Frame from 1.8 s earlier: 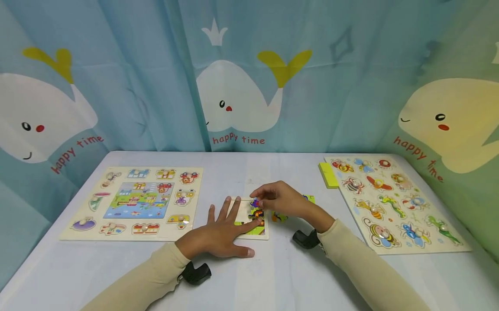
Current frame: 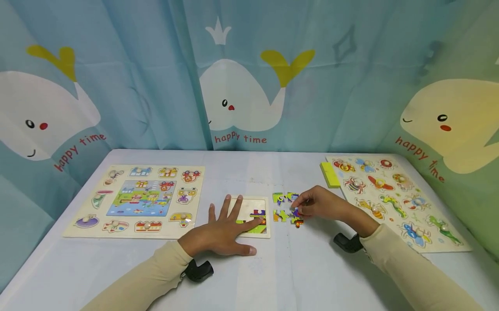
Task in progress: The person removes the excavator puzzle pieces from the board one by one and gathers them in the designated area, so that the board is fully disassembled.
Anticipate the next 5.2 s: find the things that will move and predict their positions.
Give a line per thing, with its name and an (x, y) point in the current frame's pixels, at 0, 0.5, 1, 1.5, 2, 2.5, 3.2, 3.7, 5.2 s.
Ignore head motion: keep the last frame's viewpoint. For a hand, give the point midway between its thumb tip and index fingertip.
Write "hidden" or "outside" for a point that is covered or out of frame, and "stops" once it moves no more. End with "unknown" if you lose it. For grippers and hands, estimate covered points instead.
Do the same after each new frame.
purple jigsaw piece with dotted track: (259, 214) (259, 214) (259, 214) (259, 214) (258, 215) (258, 215) (258, 215) (256, 219) (292, 209)
right hand: (305, 211) (303, 207) (283, 204) (270, 202) (266, 206) (267, 205) (266, 205) (267, 212) (301, 202)

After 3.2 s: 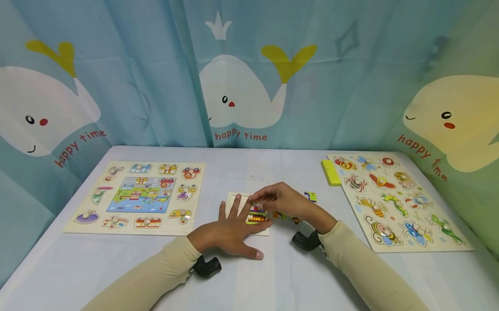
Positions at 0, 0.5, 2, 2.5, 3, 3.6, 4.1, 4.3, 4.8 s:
purple jigsaw piece with dotted track: (257, 213) (256, 216) (292, 207) (307, 206) (314, 214) stops
right hand: (266, 203) (267, 210) (301, 200) (318, 203) (324, 211) (322, 209) (320, 203) (312, 194) (288, 189)

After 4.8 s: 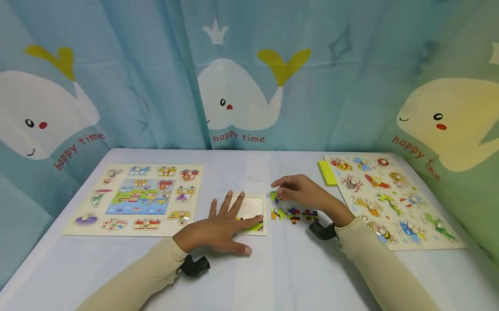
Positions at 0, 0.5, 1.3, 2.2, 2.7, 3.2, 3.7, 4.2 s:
left hand: (267, 234) (252, 243) stops
right hand: (285, 190) (265, 196) (242, 208) (240, 209) (241, 214) (243, 220) (242, 216) (244, 216)

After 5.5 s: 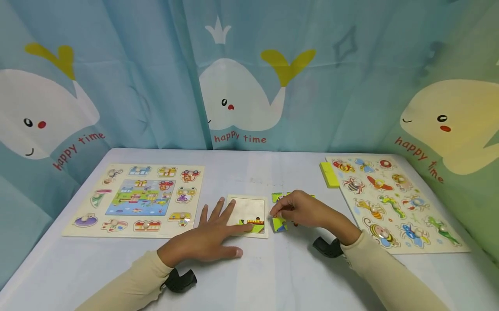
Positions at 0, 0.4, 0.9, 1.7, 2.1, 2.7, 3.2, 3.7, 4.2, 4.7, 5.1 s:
plain green jigsaw piece: (245, 226) (245, 226) (245, 226) (245, 226) (245, 226) (246, 225) (246, 225) (247, 217) (264, 217) (282, 221) (292, 231)
right hand: (285, 218) (288, 224) (289, 223) (284, 219) (264, 217) (254, 215) (254, 223) (253, 214) (271, 214) (290, 218) (300, 226)

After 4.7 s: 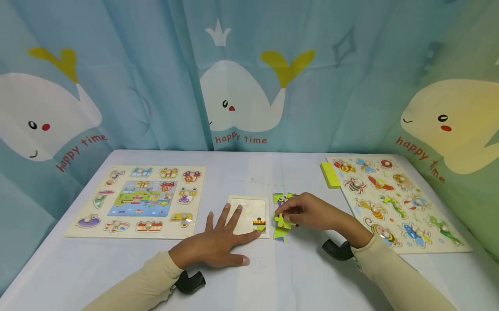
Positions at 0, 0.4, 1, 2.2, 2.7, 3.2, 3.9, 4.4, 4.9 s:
plain green jigsaw piece: (283, 221) (293, 231) (298, 235) stops
right hand: (291, 218) (300, 226) (304, 232) (284, 215) (268, 217) (267, 217) (265, 215) (268, 219) (266, 223)

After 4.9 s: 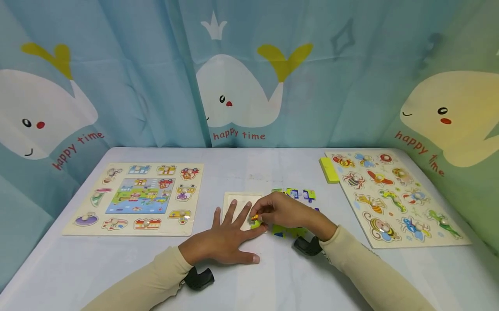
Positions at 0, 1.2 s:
green jigsaw piece with orange track: (256, 221) (284, 215)
right hand: (265, 219) (295, 213)

